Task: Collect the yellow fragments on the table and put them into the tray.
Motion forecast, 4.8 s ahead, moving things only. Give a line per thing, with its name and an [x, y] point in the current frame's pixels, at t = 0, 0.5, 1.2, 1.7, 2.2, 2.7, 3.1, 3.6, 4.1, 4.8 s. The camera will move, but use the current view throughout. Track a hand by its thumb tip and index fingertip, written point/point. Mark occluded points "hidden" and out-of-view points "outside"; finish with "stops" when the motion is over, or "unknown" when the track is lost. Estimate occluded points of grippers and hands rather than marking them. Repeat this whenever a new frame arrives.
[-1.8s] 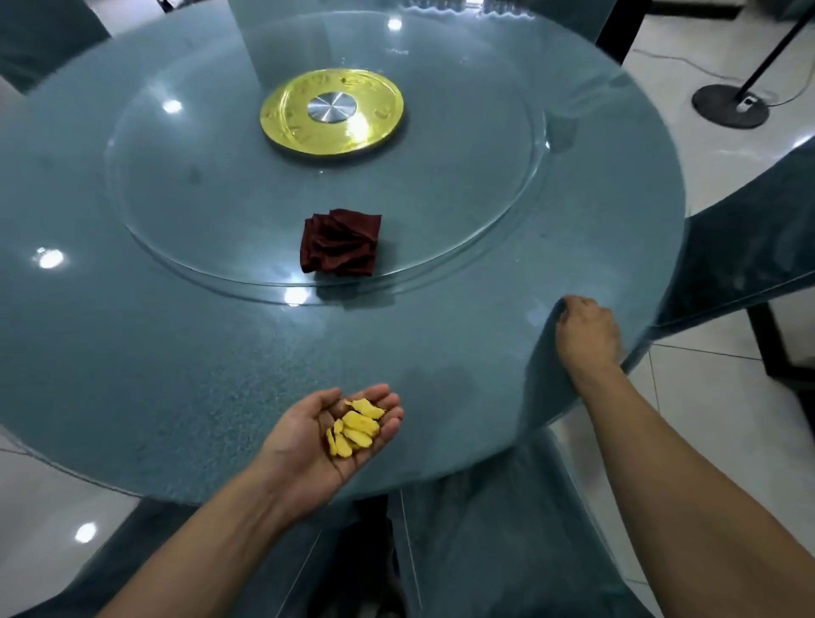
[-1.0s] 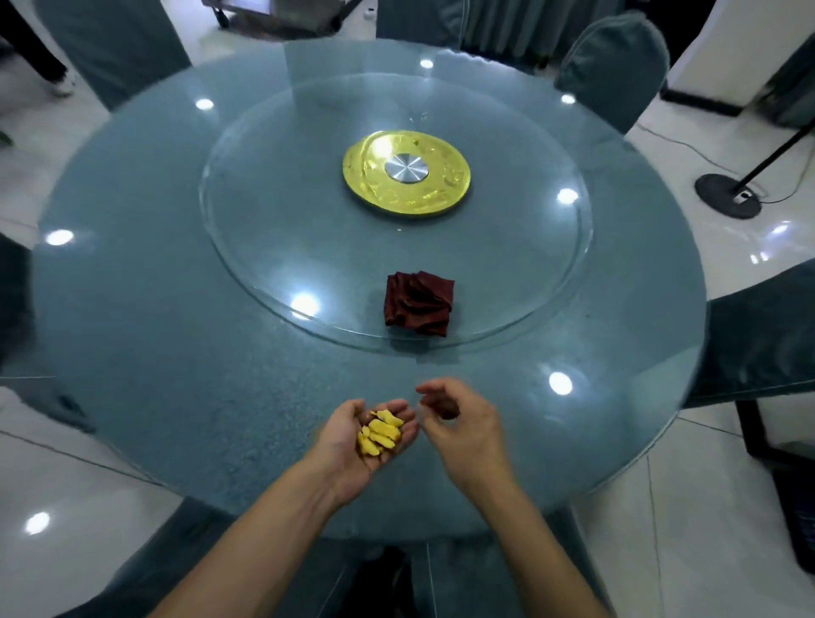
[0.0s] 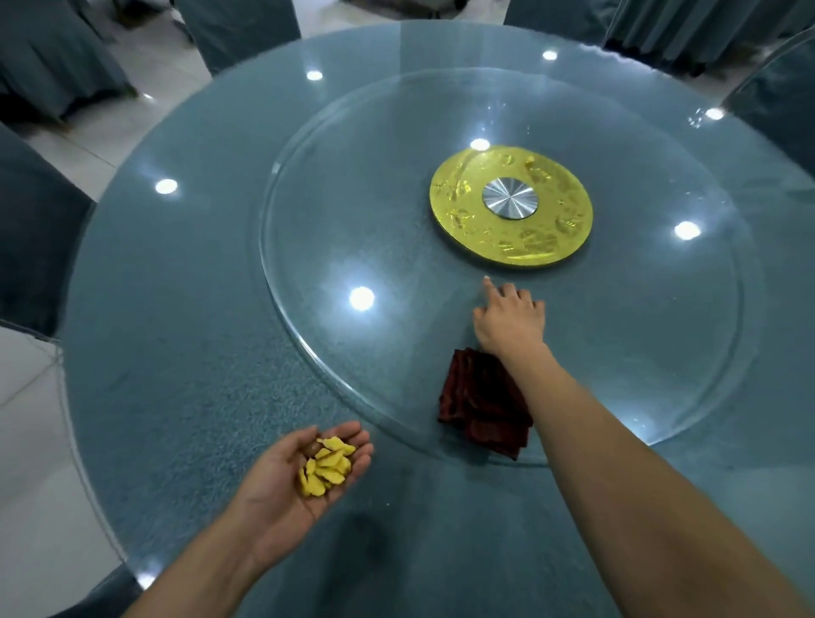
bunch of yellow fragments: [326, 466] [272, 534] outside outside outside outside outside outside hidden outside
left hand: [327, 431]/[365, 436] [278, 493]/[316, 495] [198, 602]/[236, 613] outside outside outside outside outside unknown
right hand: [482, 308]/[491, 279] [412, 375]/[426, 372] [405, 412]/[395, 427] outside [383, 562]/[381, 517] outside outside outside unknown

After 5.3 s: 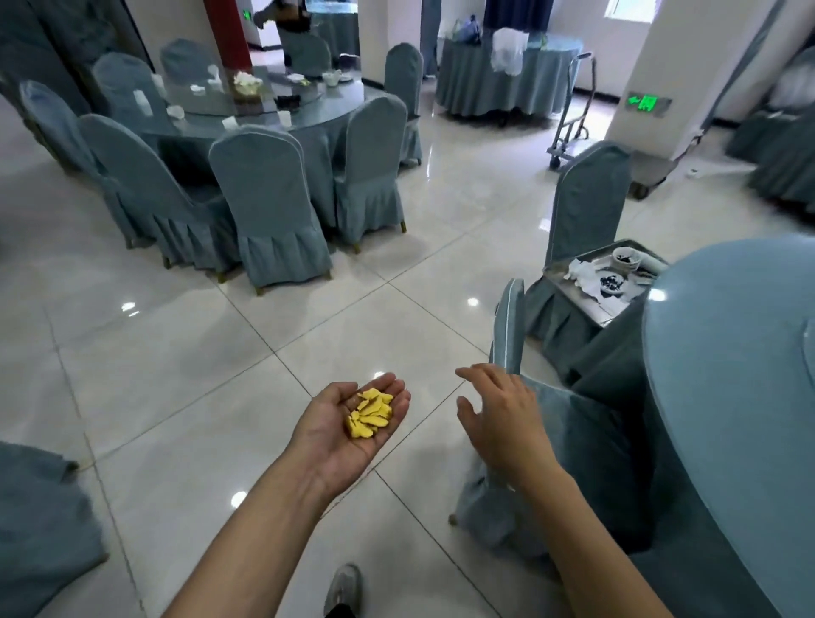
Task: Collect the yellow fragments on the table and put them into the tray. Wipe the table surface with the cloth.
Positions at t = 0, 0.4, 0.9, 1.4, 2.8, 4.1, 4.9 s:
bunch of yellow fragments: [369, 413] [400, 280] [470, 202] [525, 167] [614, 249] [627, 260] [627, 260]
left hand: [362, 392]/[395, 388] [397, 257]/[421, 260] [471, 179]/[488, 183] [528, 144]/[541, 151] [620, 237]/[628, 238] [629, 242]/[632, 244] [682, 201]/[690, 203]
right hand: [462, 399]/[461, 371] [471, 289]/[476, 273] [514, 213]/[521, 203] [561, 178]/[569, 172] [640, 238]/[642, 237] [633, 242]/[634, 241] [687, 208]/[695, 211]

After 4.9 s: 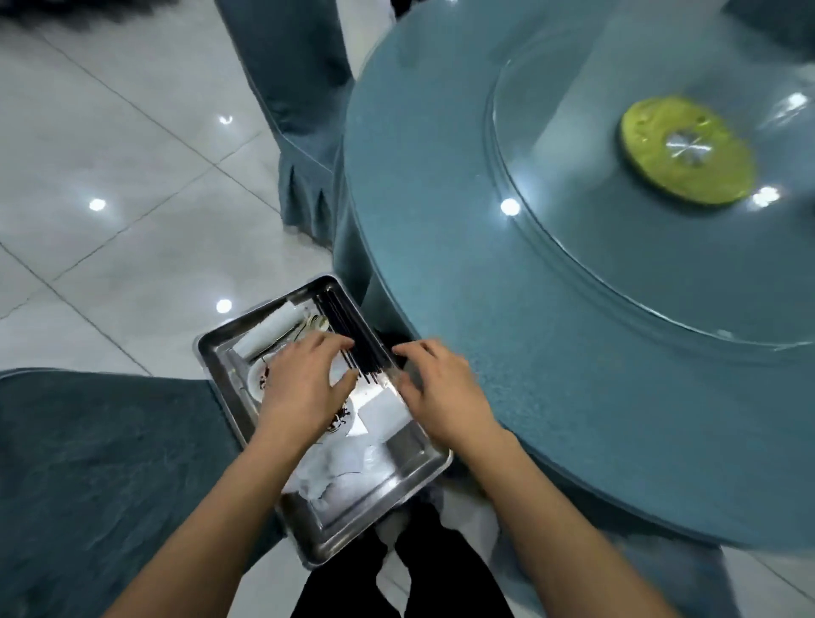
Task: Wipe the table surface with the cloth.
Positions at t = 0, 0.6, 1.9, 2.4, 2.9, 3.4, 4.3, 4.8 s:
dark red cloth: hidden outside outside outside outside [737, 181] [780, 186] [726, 171]
round glass turntable: [681, 166] [681, 166] [701, 162] [685, 167] stops
left hand: [359, 367]/[353, 344] [546, 325]/[535, 323] [702, 304]/[697, 300] [641, 302]/[616, 279] [597, 289]/[594, 260] [589, 279]/[572, 253] [577, 265]/[560, 244] [575, 266]/[566, 244]
right hand: [401, 374]/[395, 350] [638, 338]/[625, 342] [766, 319]/[764, 300] [777, 292]/[788, 278] [758, 289]/[777, 275] [621, 216]/[627, 194] [626, 252]/[625, 225] [602, 237]/[607, 210]

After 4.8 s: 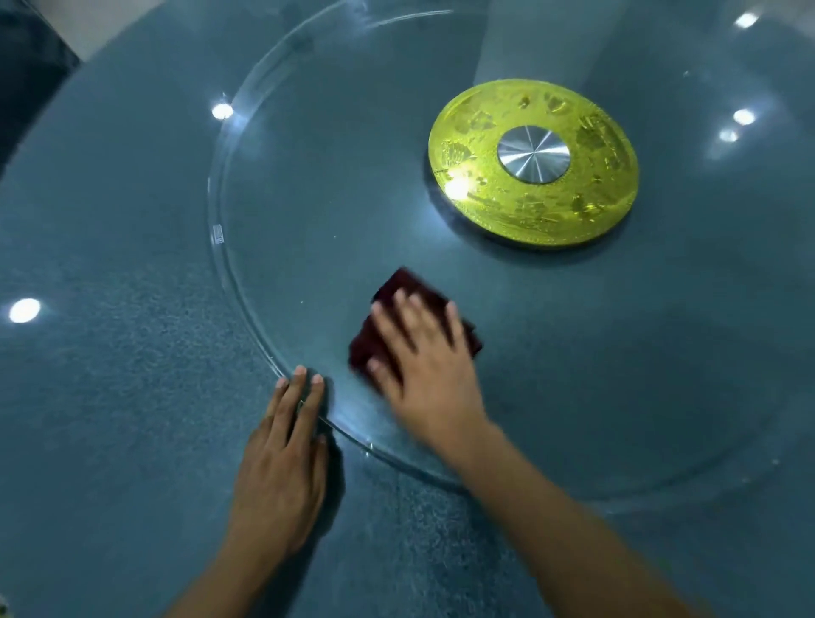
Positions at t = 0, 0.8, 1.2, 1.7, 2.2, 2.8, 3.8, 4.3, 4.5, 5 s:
dark red cloth: [411, 331] [335, 360] [571, 210] [313, 379] [337, 297] [492, 222] [353, 294] [350, 277] [298, 332] [383, 242]
round glass turntable: [531, 185] [501, 186] [509, 181] [507, 188] [496, 190] [503, 188] [499, 183] [484, 191] [484, 192] [475, 194]
left hand: [323, 434]/[319, 384] [288, 433]/[303, 415] [249, 330]/[247, 297] [259, 347]/[264, 311] [295, 390]/[286, 359] [276, 341]/[260, 302] [293, 384]/[287, 349] [232, 351]/[246, 319] [225, 352]/[240, 312] [233, 355]/[259, 324]
right hand: [380, 358]/[387, 306] [324, 403]/[318, 347] [542, 204]/[574, 181] [313, 419]/[294, 364] [326, 318]/[332, 273] [467, 227]/[486, 196] [345, 320]/[338, 274] [335, 301]/[346, 255] [301, 360]/[293, 308] [362, 257]/[377, 218]

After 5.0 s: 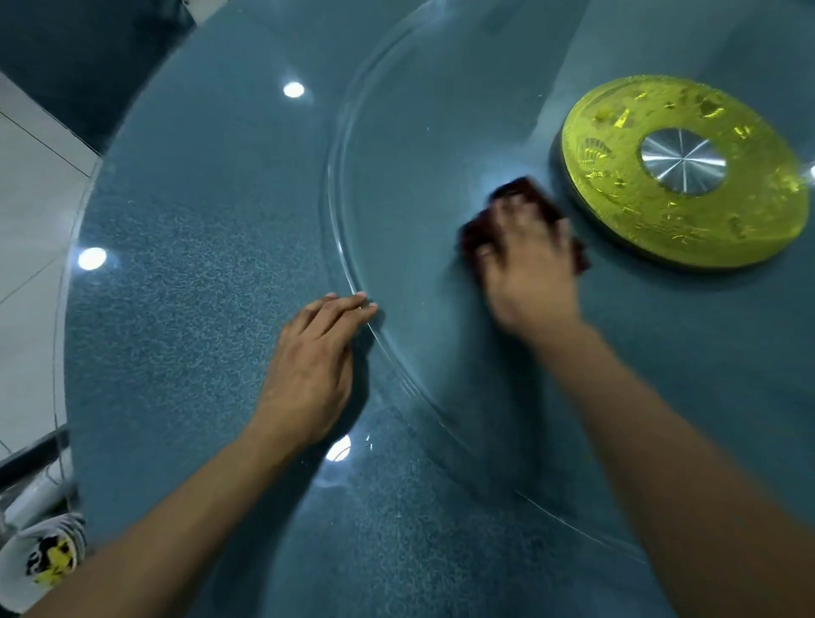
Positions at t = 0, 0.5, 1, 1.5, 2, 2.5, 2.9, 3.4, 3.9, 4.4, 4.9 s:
dark red cloth: [522, 237] [692, 227] [511, 276] [514, 243] [691, 232] [397, 295] [689, 248] [606, 236] [432, 281] [667, 217] [485, 249]
round glass turntable: [670, 194] [681, 186] [688, 188] [678, 182] [681, 181] [685, 183] [686, 187] [688, 189] [691, 184] [682, 176] [670, 175]
left hand: [347, 338]/[370, 308] [366, 314]/[367, 278] [374, 342]/[377, 300] [389, 359]/[399, 340] [360, 306]/[352, 265] [326, 333]/[335, 317] [360, 319]/[369, 282] [362, 288]/[373, 255] [360, 312]/[374, 272] [368, 319]/[377, 303] [372, 301]/[372, 291]
right hand: [487, 251]/[505, 209] [661, 218]/[688, 190] [485, 305]/[478, 256] [480, 263]/[491, 219] [661, 228]/[687, 201] [366, 324]/[362, 273] [653, 240]/[683, 213] [580, 246]/[583, 210] [410, 306]/[407, 259] [633, 217]/[652, 187] [458, 264]/[458, 223]

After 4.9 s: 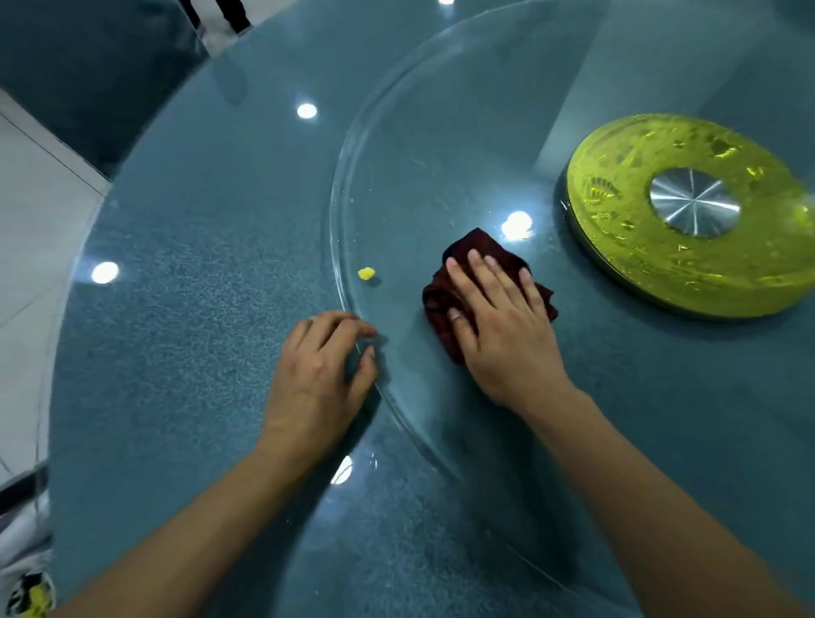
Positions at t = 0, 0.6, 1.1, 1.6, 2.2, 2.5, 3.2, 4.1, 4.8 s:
dark red cloth: [486, 294] [394, 274] [718, 272] [382, 271] [560, 246] [395, 339] [414, 296] [530, 287] [519, 277]
round glass turntable: [681, 232] [670, 234] [684, 231] [688, 229] [682, 235] [689, 242] [704, 252] stops
small single yellow fragment: [367, 273] [311, 314] hidden hidden hidden hidden hidden hidden hidden
left hand: [367, 350]/[368, 337] [376, 420]/[385, 376] [389, 407]/[395, 389] [398, 441]/[417, 424] [396, 453]/[412, 406] [386, 496]/[408, 449] [405, 456]/[415, 405] [359, 427]/[369, 382] [429, 534]/[455, 477]
right hand: [459, 310]/[459, 266] [371, 296]/[367, 256] [687, 263]/[710, 235] [355, 297]/[346, 254] [526, 258]/[540, 222] [381, 364]/[363, 315] [386, 322]/[378, 275] [500, 304]/[498, 261] [489, 296]/[486, 254]

